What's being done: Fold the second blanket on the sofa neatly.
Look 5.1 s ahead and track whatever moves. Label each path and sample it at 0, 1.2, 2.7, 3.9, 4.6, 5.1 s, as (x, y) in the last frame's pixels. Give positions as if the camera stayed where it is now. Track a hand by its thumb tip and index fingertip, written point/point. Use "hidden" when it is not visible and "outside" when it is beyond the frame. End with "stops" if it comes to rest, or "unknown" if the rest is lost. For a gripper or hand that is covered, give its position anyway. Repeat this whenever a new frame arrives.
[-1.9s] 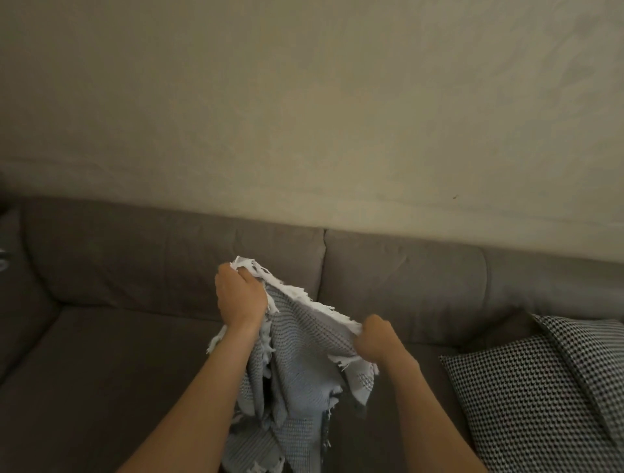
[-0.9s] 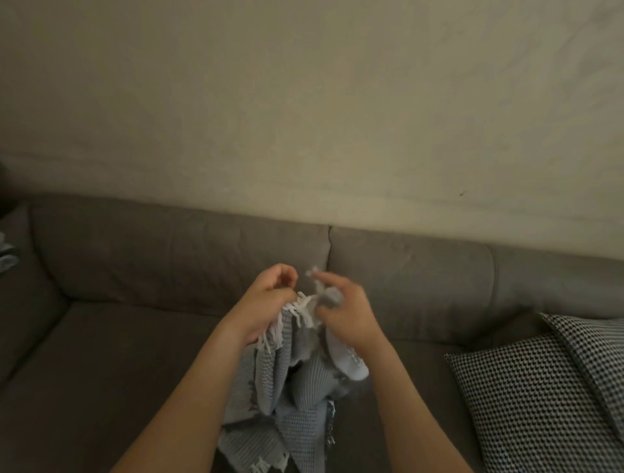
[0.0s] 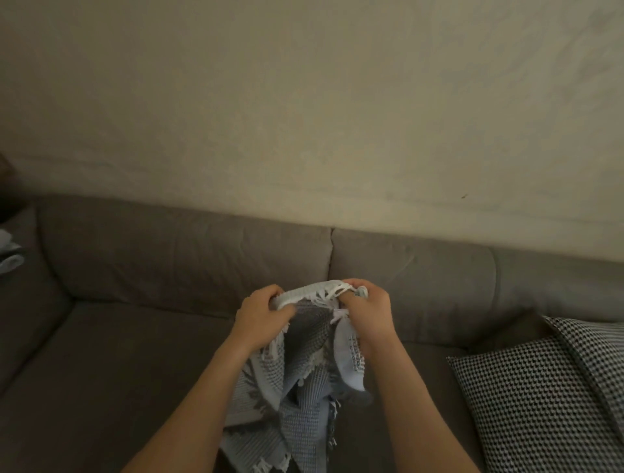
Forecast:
gray-blue fringed blanket: (300, 375) (308, 382) (302, 382) (309, 373) (303, 380) (303, 348)
left hand: (293, 308)/(287, 311) (313, 296)/(318, 277) (268, 292)/(262, 304) (310, 282)/(323, 285) (296, 288)/(308, 283) (324, 267)/(327, 263)
right hand: (341, 292)/(335, 290) (347, 304)/(347, 275) (394, 271)/(383, 290) (317, 287)/(313, 299) (320, 300)/(309, 293) (348, 253)/(349, 241)

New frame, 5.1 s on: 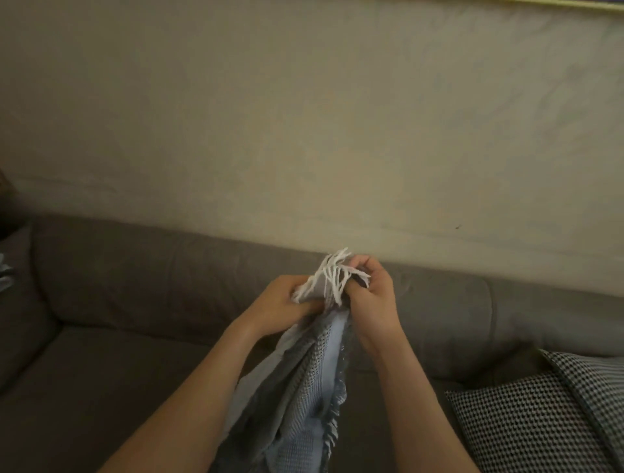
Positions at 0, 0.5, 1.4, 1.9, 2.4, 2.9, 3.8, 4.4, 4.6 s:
gray-blue fringed blanket: (297, 385) (306, 297) (294, 294) (291, 324) (286, 327) (284, 346) (283, 342) (305, 307) (313, 303)
left hand: (321, 299)/(323, 296) (326, 163)/(329, 154) (298, 148)/(314, 142) (310, 186)/(321, 187) (312, 218)/(305, 211) (287, 211)/(285, 216) (265, 206)/(275, 199) (216, 198)/(220, 185) (228, 182)/(230, 167)
right hand: (344, 286)/(346, 274) (348, 183)/(377, 160) (329, 237)/(334, 254) (309, 259)/(320, 233) (323, 255)/(316, 257) (296, 281)/(309, 284) (309, 325)/(304, 325) (375, 212)/(366, 199) (361, 203)/(349, 188)

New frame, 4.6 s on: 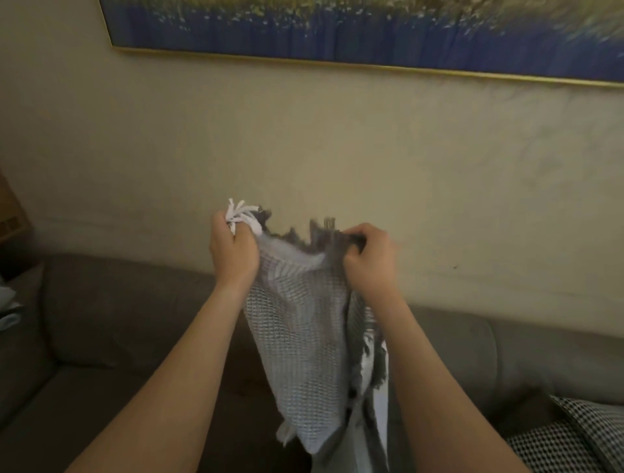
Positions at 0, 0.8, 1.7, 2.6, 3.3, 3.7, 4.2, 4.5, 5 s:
gray-blue fringed blanket: (314, 341) (313, 420) (308, 415) (289, 383) (275, 347) (269, 362) (280, 373) (284, 376) (286, 367)
left hand: (238, 228)/(241, 215) (326, 340)/(335, 321) (315, 321)/(318, 320) (313, 289)/(301, 284) (304, 233)/(303, 212) (308, 258)/(299, 235) (290, 286)/(283, 256) (300, 279)/(290, 262) (269, 226)/(276, 214)
right hand: (358, 247)/(347, 233) (333, 333)/(323, 326) (320, 331)/(324, 313) (315, 320)/(321, 327) (329, 299)/(325, 285) (287, 324)/(306, 342) (314, 330)/(331, 355) (324, 340)/(329, 346) (305, 330)/(321, 333)

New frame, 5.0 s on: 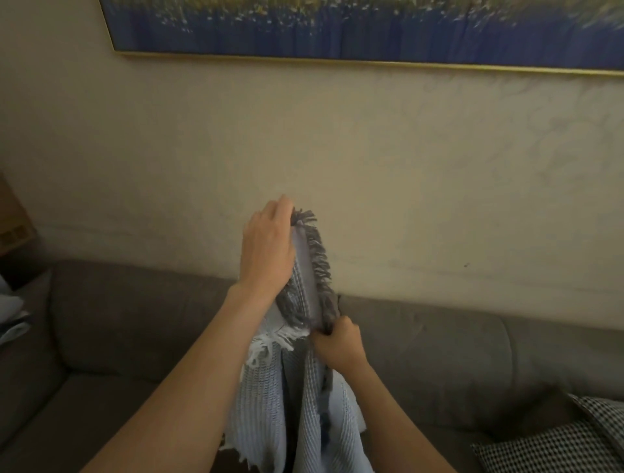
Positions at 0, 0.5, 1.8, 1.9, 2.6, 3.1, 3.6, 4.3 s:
gray-blue fringed blanket: (304, 375) (319, 373) (321, 404) (321, 407) (296, 377) (294, 379) (294, 382) (300, 393)
left hand: (282, 230)/(289, 218) (259, 276)/(266, 264) (317, 306)/(325, 305) (327, 307)/(340, 310) (313, 230)/(303, 237) (315, 239)/(305, 237) (315, 242)/(302, 250) (319, 253)/(306, 258)
right hand: (320, 335)/(337, 338) (354, 278)/(358, 293) (340, 299)/(333, 310) (337, 303)/(328, 314) (333, 344)/(337, 351) (340, 334)/(341, 321) (304, 376)/(326, 378) (341, 354)/(337, 351)

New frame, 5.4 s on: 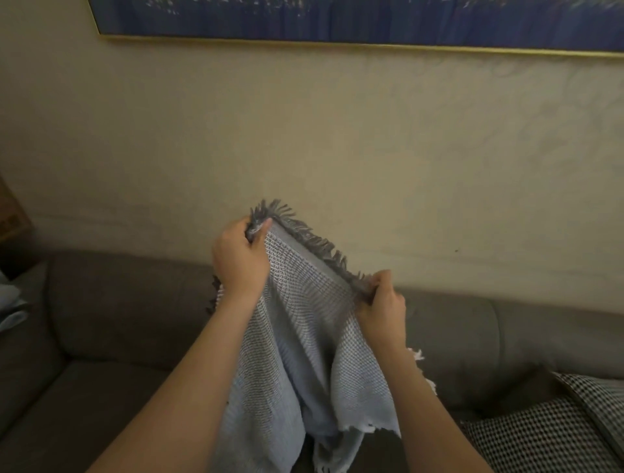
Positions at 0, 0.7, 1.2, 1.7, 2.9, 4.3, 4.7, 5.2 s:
gray-blue fringed blanket: (302, 351) (289, 360) (286, 357) (277, 364) (296, 361) (293, 383) (284, 350) (281, 329)
left hand: (268, 218)/(265, 237) (279, 219)/(274, 236) (276, 209)/(276, 225) (267, 209)/(268, 224) (258, 289)/(274, 289) (287, 260)/(306, 243) (259, 227)/(269, 204) (237, 206)/(245, 178)
right hand: (370, 301)/(370, 291) (331, 361)/(348, 358) (311, 350)/(328, 362) (293, 365)/(312, 387) (389, 277)/(387, 270) (317, 336)/(319, 342) (327, 301)/(321, 302) (353, 333)/(350, 331)

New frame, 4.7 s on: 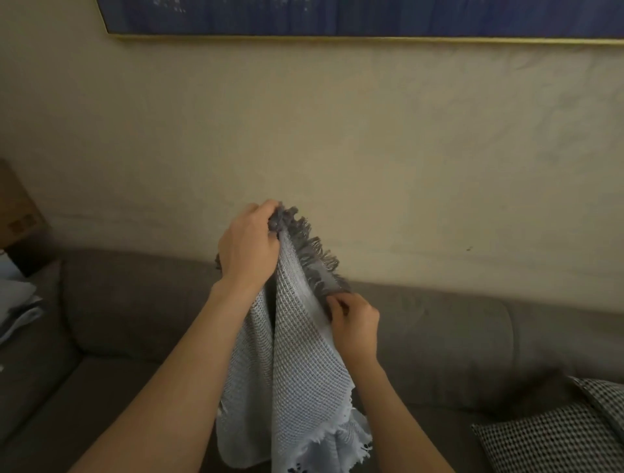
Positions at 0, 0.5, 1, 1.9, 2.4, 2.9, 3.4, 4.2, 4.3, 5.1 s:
gray-blue fringed blanket: (291, 351) (288, 329) (291, 332) (293, 350) (296, 351) (305, 360) (291, 355) (298, 341) stops
left hand: (265, 226)/(276, 202) (243, 205)/(251, 176) (262, 212)/(278, 182) (272, 227)/(293, 202) (270, 235)/(292, 217) (289, 245)/(309, 234) (274, 238)/(287, 235) (258, 236)/(273, 224) (255, 233)/(267, 218) (271, 235)/(290, 221)
right hand: (335, 301)/(328, 303) (361, 334)/(359, 332) (347, 361)/(347, 321) (341, 346)/(355, 344) (324, 324)/(343, 331) (339, 311)/(335, 303) (333, 312)/(344, 311) (348, 295)/(356, 299) (347, 296)/(344, 299) (344, 309)/(349, 310)

